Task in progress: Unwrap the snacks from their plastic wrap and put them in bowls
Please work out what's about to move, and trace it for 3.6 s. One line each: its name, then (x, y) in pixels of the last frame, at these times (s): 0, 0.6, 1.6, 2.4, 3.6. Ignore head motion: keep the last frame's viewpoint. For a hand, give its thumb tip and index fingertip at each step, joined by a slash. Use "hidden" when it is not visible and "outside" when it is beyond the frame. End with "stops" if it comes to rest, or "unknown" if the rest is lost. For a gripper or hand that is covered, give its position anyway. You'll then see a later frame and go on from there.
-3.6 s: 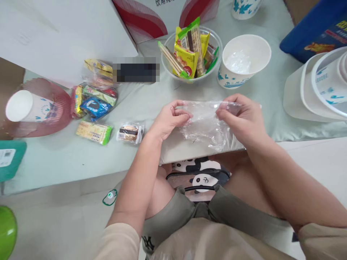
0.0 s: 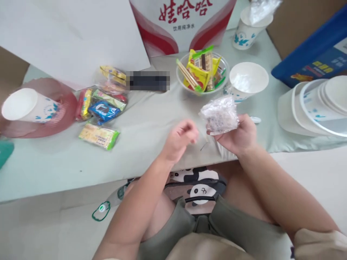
plastic-wrapped brown and white snack packet: (220, 117) (208, 122) (195, 113) (209, 127) (202, 129)
slim white utility knife: (255, 120) (243, 116) (228, 124) (259, 118) (259, 118)
left hand: (203, 133)/(196, 135) (211, 121)/(204, 115) (194, 115)/(186, 112) (210, 120)/(203, 124) (164, 114)/(162, 116)
right hand: (226, 116)/(214, 116) (242, 120)/(239, 119) (227, 128)/(223, 133) (208, 134)/(201, 117) (241, 128)/(241, 131)

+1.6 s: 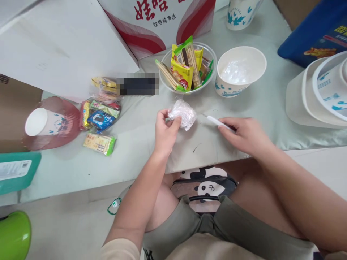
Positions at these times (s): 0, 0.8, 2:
plastic-wrapped brown and white snack packet: (183, 114) (192, 131) (191, 130)
slim white utility knife: (219, 123) (243, 119) (243, 119)
left hand: (181, 116)/(173, 114) (184, 127)/(183, 128) (152, 118)/(150, 120)
right hand: (219, 127)/(217, 133) (193, 138)/(185, 120) (233, 127)/(233, 130)

